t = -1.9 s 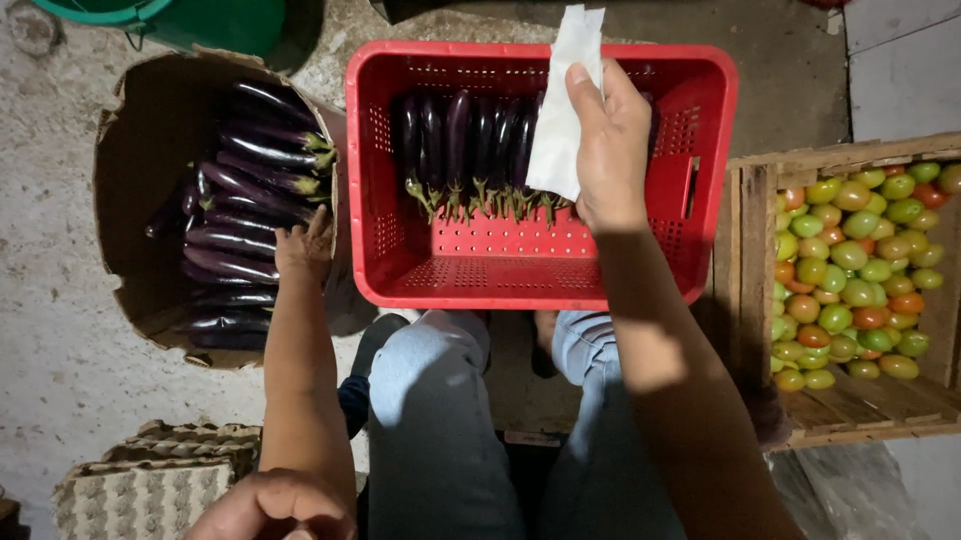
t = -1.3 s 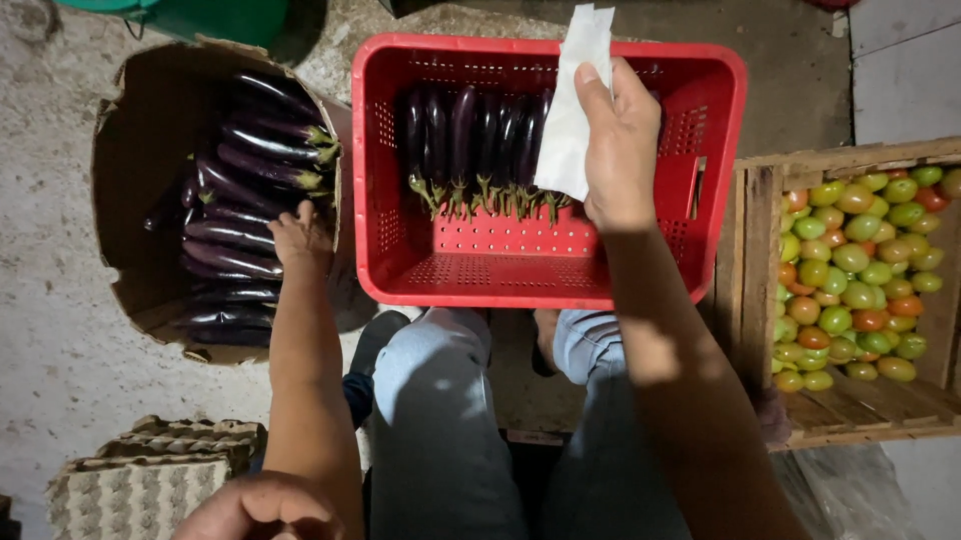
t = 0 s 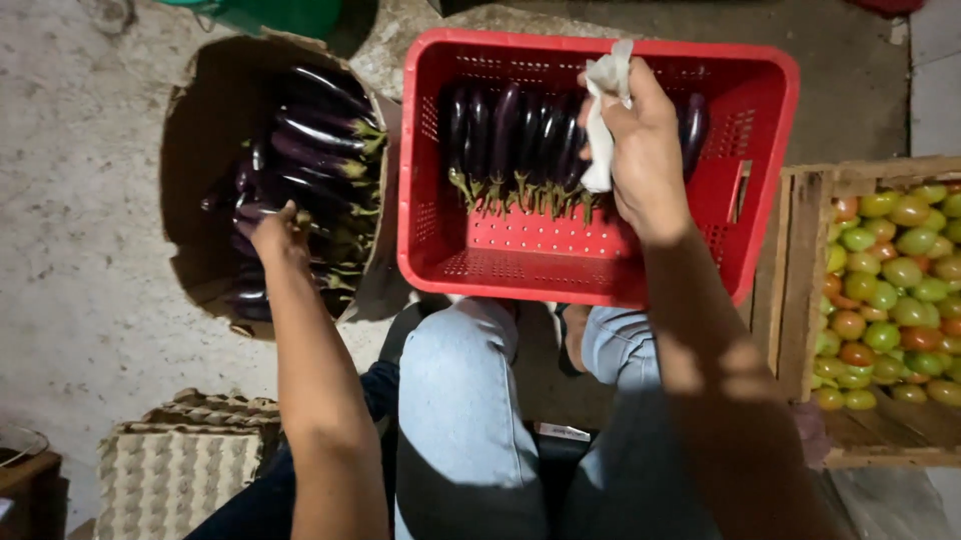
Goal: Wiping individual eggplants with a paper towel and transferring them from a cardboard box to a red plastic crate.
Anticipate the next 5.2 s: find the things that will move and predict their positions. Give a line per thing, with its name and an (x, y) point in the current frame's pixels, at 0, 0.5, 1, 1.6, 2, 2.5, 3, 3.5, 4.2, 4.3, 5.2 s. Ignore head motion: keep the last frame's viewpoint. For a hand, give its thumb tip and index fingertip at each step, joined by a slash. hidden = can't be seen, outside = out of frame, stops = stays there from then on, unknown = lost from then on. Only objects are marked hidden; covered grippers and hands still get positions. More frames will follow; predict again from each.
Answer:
white paper towel: (604, 108) (582, 118) (545, 198) (712, 85) (736, 80) (549, 184) (598, 132) (746, 80) (534, 189) (545, 175) (569, 177)
long purple eggplant: (264, 219) (434, 55) (560, 76) (658, 187) (666, 186) (570, 122) (602, 147) (663, 171) (554, 126) (571, 128) (546, 137)
left hand: (292, 196)/(254, 209) (438, 151)/(428, 85) (537, 139)/(545, 93) (628, 208)/(653, 155) (642, 211)/(656, 182) (558, 137)/(567, 108) (592, 159)/(602, 119) (633, 198)/(649, 158) (532, 134)/(553, 103) (537, 131)/(561, 105) (538, 128)/(558, 122)
right hand: (602, 97)/(587, 71) (576, 106)/(574, 107) (541, 194)/(527, 176) (704, 74)/(706, 53) (761, 45)/(727, 63) (566, 173)/(554, 131) (603, 99)/(598, 72) (774, 53)/(725, 46) (529, 156)/(506, 122) (548, 143)/(525, 103) (579, 156)/(569, 120)

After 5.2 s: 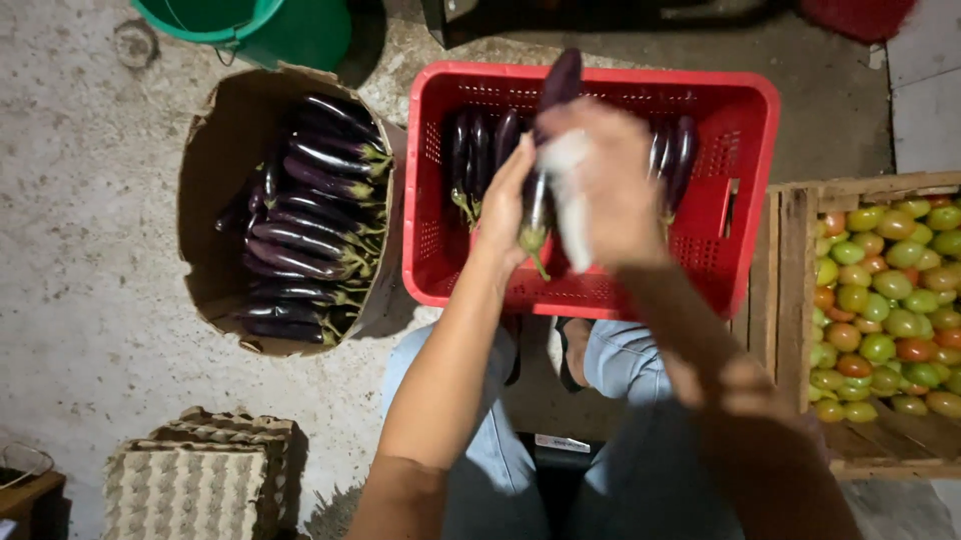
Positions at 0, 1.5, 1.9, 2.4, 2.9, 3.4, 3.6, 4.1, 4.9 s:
white paper towel: (568, 187) (498, 208) (552, 174) (714, 94) (500, 209) (589, 139) (656, 112) (575, 171) (647, 121)
long purple eggplant: (547, 153) (546, 137) (573, 158) (626, 181) (552, 144) (575, 191) (603, 186) (548, 160) (591, 189)
left hand: (539, 145)/(558, 139) (520, 146)/(543, 137) (512, 140)/(564, 127) (610, 188)/(628, 154) (534, 153)/(549, 132) (579, 171)/(585, 125) (619, 211)/(619, 129) (544, 155)/(553, 99) (582, 178)/(614, 128)
right hand: (577, 168)/(567, 135) (506, 202)/(485, 178) (553, 143)/(536, 113) (734, 68)/(697, 67) (521, 198)/(498, 167) (603, 123)/(587, 90) (672, 91)/(649, 82) (602, 148)/(569, 127) (664, 94)/(643, 79)

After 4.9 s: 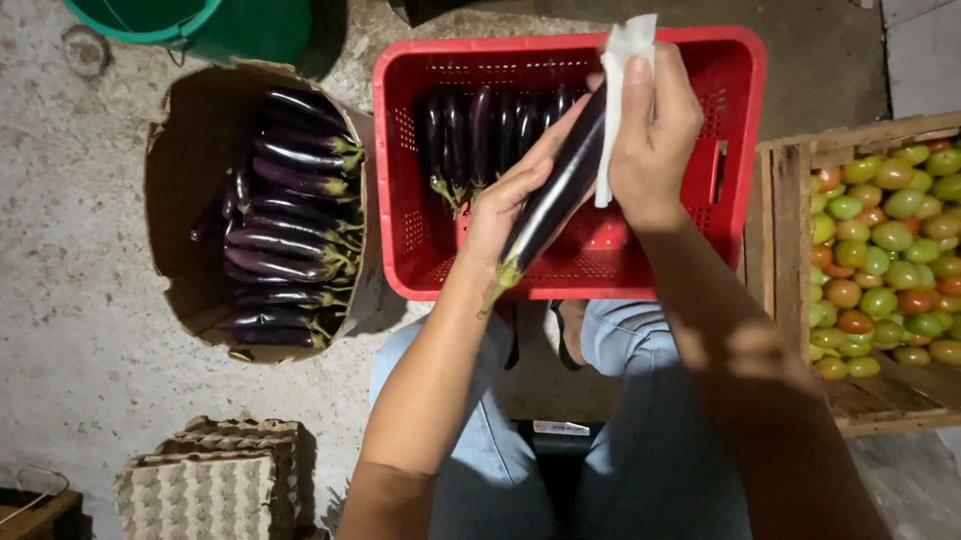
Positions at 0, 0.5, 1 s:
white paper towel: (617, 93) (640, 84) (517, 178)
long purple eggplant: (565, 172) (543, 160) (528, 153)
left hand: (552, 162)/(585, 103) (540, 146)/(547, 96) (473, 124)/(533, 109)
right hand: (633, 62)/(609, 46) (657, 58)/(626, 41) (505, 142)/(493, 110)

